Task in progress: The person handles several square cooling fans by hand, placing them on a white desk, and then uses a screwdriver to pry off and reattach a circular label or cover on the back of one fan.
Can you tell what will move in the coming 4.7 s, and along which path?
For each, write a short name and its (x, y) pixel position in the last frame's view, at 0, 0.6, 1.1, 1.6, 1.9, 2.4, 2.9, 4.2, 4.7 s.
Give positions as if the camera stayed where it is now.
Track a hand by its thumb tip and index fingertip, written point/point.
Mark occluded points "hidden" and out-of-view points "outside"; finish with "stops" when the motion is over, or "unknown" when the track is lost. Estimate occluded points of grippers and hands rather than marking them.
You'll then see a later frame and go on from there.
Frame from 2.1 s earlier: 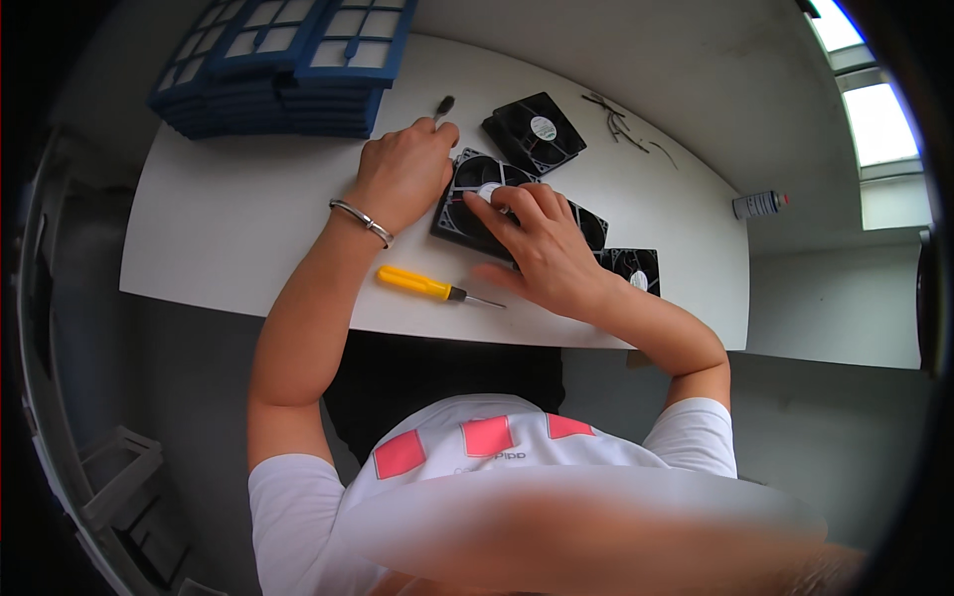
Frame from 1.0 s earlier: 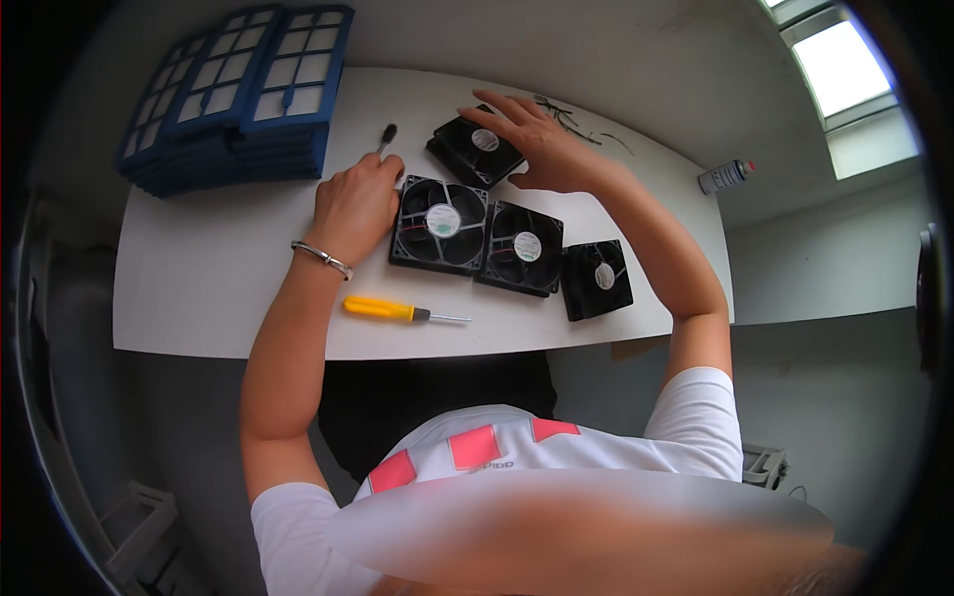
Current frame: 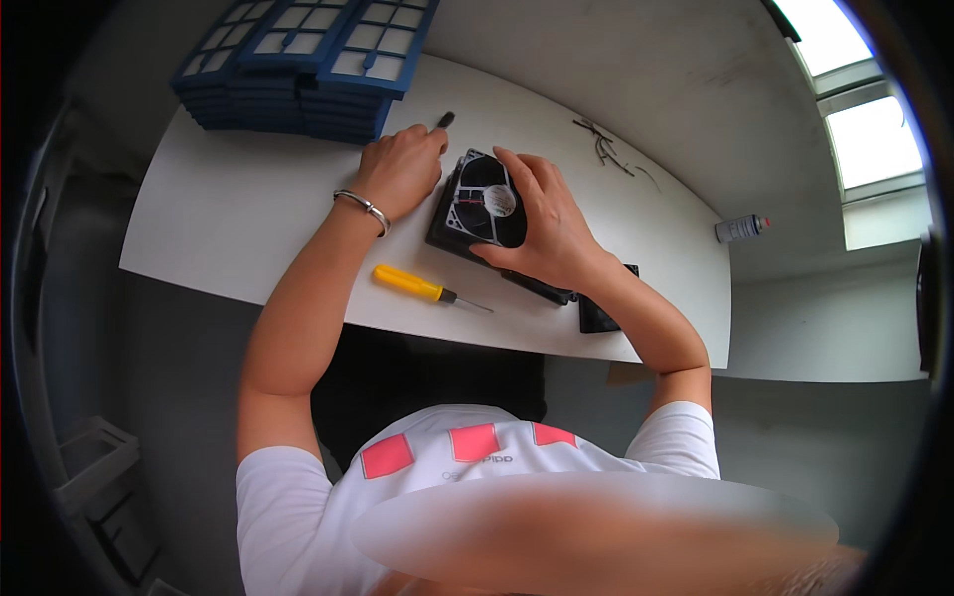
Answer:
black square cooling fan with green-dot label: (447, 235) (447, 235) (447, 235) (447, 235) (494, 219) (449, 261) (458, 257) stops
black square cooling fan: (546, 288) (546, 288) (546, 288) (546, 288) (546, 288) (555, 249) (538, 263) stops
black square cooling fan: (489, 201) (486, 207) (476, 205) (466, 140) (451, 122) (477, 165) (487, 154) stops
yellow screwdriver handle: (408, 282) (408, 282) (408, 282) (408, 282) (408, 282) (408, 282) (408, 282) (242, 271) (275, 224)
left hand: (429, 164)/(433, 150) (473, 146)/(464, 134) (479, 250)/(494, 160) (462, 180)/(466, 106) (449, 162)/(457, 92) (463, 204)/(480, 134) (390, 207)/(360, 143) (254, 254)/(254, 230) (242, 257)/(232, 234)
right hand: (483, 254)/(500, 150) (557, 281)/(603, 190) (591, 345)/(609, 255) (570, 274)/(604, 186) (491, 282)/(501, 187) (505, 312)/(483, 235) (471, 423)/(436, 416) (571, 341)/(560, 333) (464, 336)/(415, 340)

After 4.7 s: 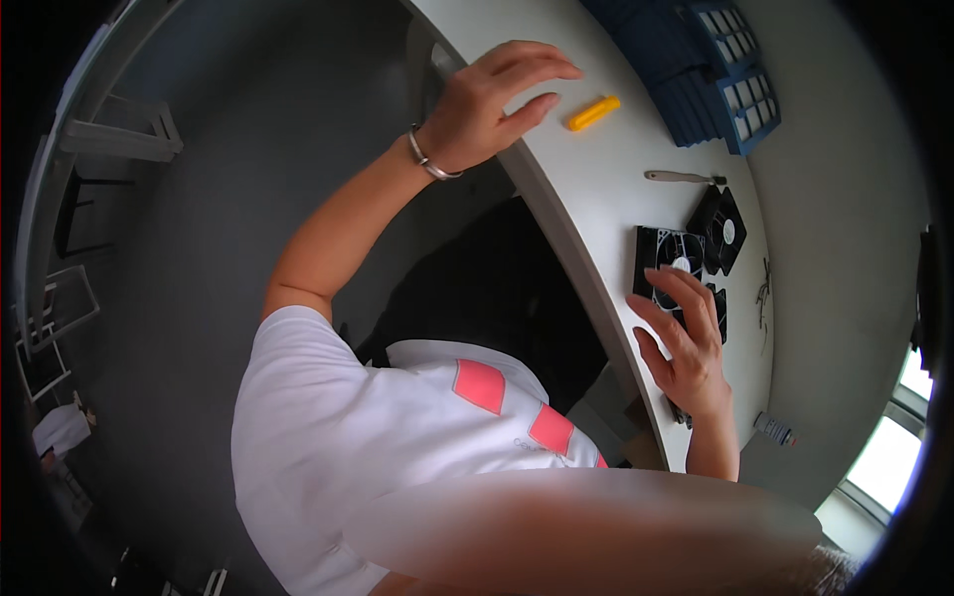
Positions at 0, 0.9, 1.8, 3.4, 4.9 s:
yellow screwdriver handle: (592, 113) (592, 113) hidden hidden (828, 352)
metal screwdriver shaft with black collar: (648, 301) (648, 301) (648, 301) (414, 97) (783, 285)
left hand: (544, 101)/(564, 81) (457, 229)/(463, 217) (415, 224)/(416, 217) (431, 152)/(434, 141) (804, 311)/(811, 303)
right hand: (639, 324)/(630, 296) (443, 52)/(430, 32) (464, 61)/(451, 40) (494, 67)/(473, 27) (799, 340)/(798, 329)

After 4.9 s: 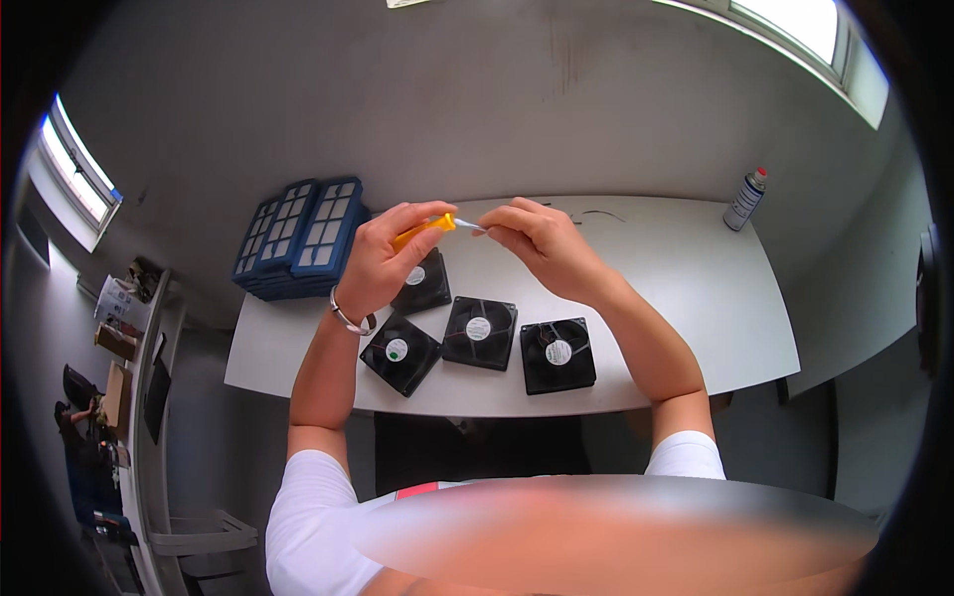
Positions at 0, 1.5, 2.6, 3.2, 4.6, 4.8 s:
yellow screwdriver handle: (423, 231) (460, 247) (409, 261) (431, 330) (638, 241) (650, 246)
metal screwdriver shaft with black collar: (470, 225) (503, 255) (486, 238) (470, 325) hidden (681, 267)
gray toothbrush with dark bristles: (379, 275) (379, 275) (379, 275) (379, 275) (382, 288) (355, 298)
left hand: (438, 233)/(448, 212) (480, 241)/(467, 261) (447, 258)/(443, 259) (443, 330)/(442, 318) (363, 317)/(356, 311) (347, 332)/(341, 320)
right hand: (489, 230)/(485, 225) (484, 265)/(503, 250) (522, 246)/(535, 209) (485, 340)/(472, 299) (616, 245)/(618, 226) (529, 289)/(525, 258)

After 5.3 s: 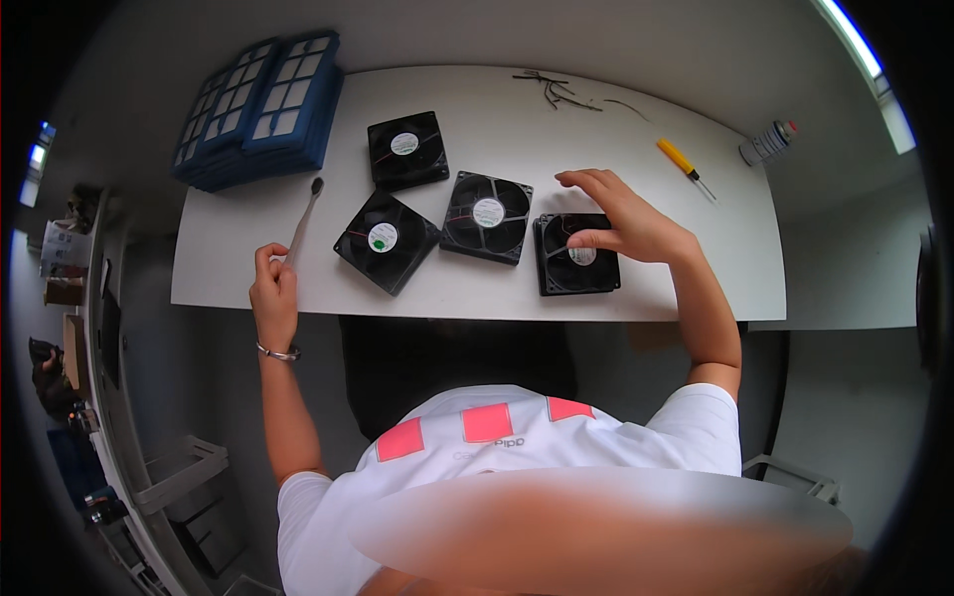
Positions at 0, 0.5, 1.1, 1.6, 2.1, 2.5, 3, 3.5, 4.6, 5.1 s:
black square cooling fan: (577, 253) (573, 265) (589, 261) (533, 165) (405, 64) (411, 56) (612, 54) (721, 119) (721, 108) (721, 108)
gray toothbrush with dark bristles: (303, 223) (284, 216) (305, 203) (312, 207) (312, 212) (308, 215) (317, 214) (319, 212) (320, 216) (333, 227)
left hand: (286, 265)/(282, 251) (275, 259)/(274, 256) (285, 250)/(284, 239) (301, 249)/(298, 242) (319, 249)/(311, 240) (316, 249)/(310, 241) (311, 252)/(308, 245) (303, 252)/(299, 244) (311, 251)/(306, 242) (332, 264)/(322, 251)
right hand: (568, 251)/(561, 177) (575, 324)/(592, 222) (588, 307)/(612, 225) (544, 211)/(563, 127) (410, 50)/(430, 58) (413, 42)/(437, 37) (633, 62)/(639, 35) (732, 125)/(737, 103) (577, 174)/(600, 104) (515, 269)/(481, 180)

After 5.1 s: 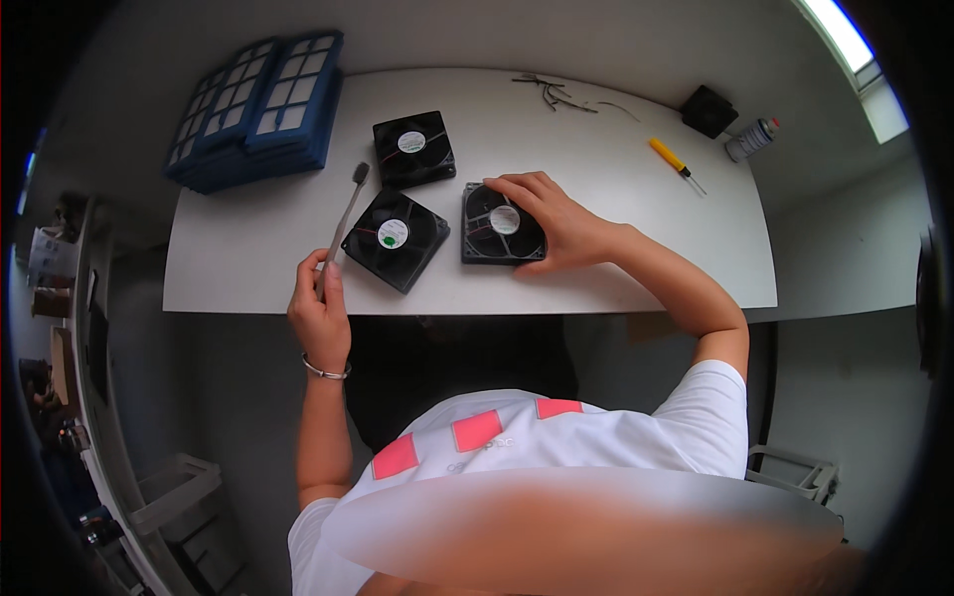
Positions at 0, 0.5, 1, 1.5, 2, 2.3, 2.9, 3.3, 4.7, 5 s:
black square cooling fan: (502, 223) (502, 237) (509, 241) (506, 240) (506, 240) (507, 240) (506, 244) (508, 245) (520, 230) (524, 228)
gray toothbrush with dark bristles: (343, 223) (394, 252) (442, 236) (448, 239) (452, 239) (455, 241) (452, 247) (445, 253) (462, 169) (472, 176)
left hand: (336, 265)/(326, 251) (382, 290)/(366, 262) (407, 255)/(413, 238) (413, 261)/(428, 239) (413, 268)/(436, 242) (418, 271)/(441, 243) (418, 276)/(440, 248) (404, 286)/(432, 256) (486, 265)/(473, 206) (523, 283)/(489, 198)
right hand: (521, 267)/(488, 179) (531, 292)/(500, 183) (535, 279)/(504, 192) (538, 279)/(519, 222) (536, 276)/(517, 221) (537, 277)/(514, 219) (536, 280)/(506, 217) (536, 279)/(506, 217) (550, 265)/(520, 211) (545, 244)/(538, 210)

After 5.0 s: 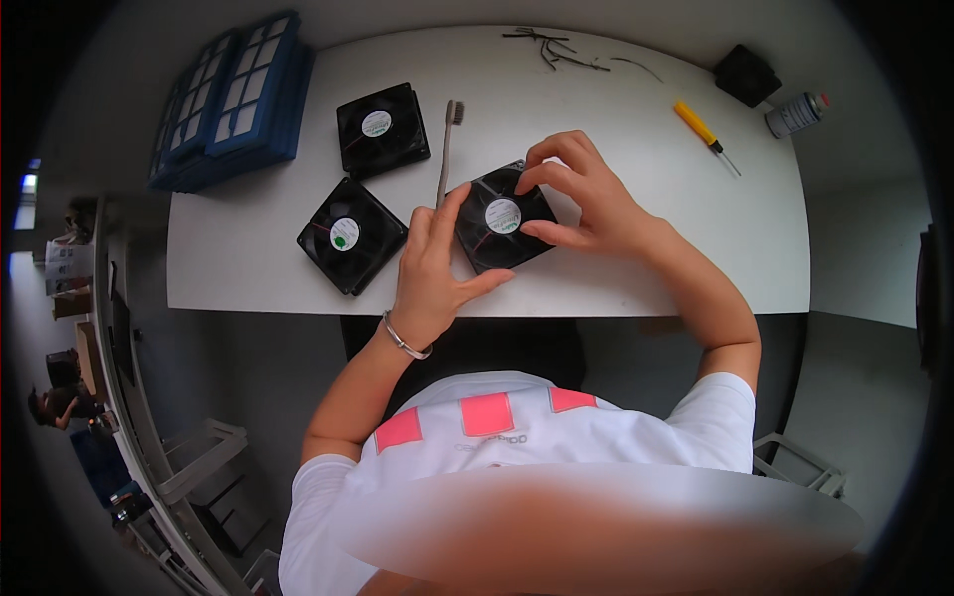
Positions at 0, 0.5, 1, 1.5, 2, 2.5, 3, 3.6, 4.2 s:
black square cooling fan: (504, 219) (514, 218) (514, 216) (514, 219) (515, 216) (522, 206) (528, 209) (526, 227) (525, 228)
gray toothbrush with dark bristles: (446, 158) (459, 158) (463, 159) (469, 157) (471, 157) (468, 156) (452, 162) stops
left hand: (509, 277)/(465, 183) (521, 276)/(471, 179) (523, 271)/(473, 176) (526, 268)/(477, 180) (530, 266)/(475, 177) (522, 267)/(477, 178) (493, 256)/(463, 178) (501, 249)/(466, 179) (505, 246)/(466, 176)
right hand: (535, 233)/(523, 196) (519, 230)/(522, 212) (523, 223)/(521, 209) (527, 219)/(527, 209) (528, 216)/(529, 209) (544, 188)/(543, 178) (572, 181)/(579, 174) (550, 223)/(523, 214) (539, 216)/(526, 207)

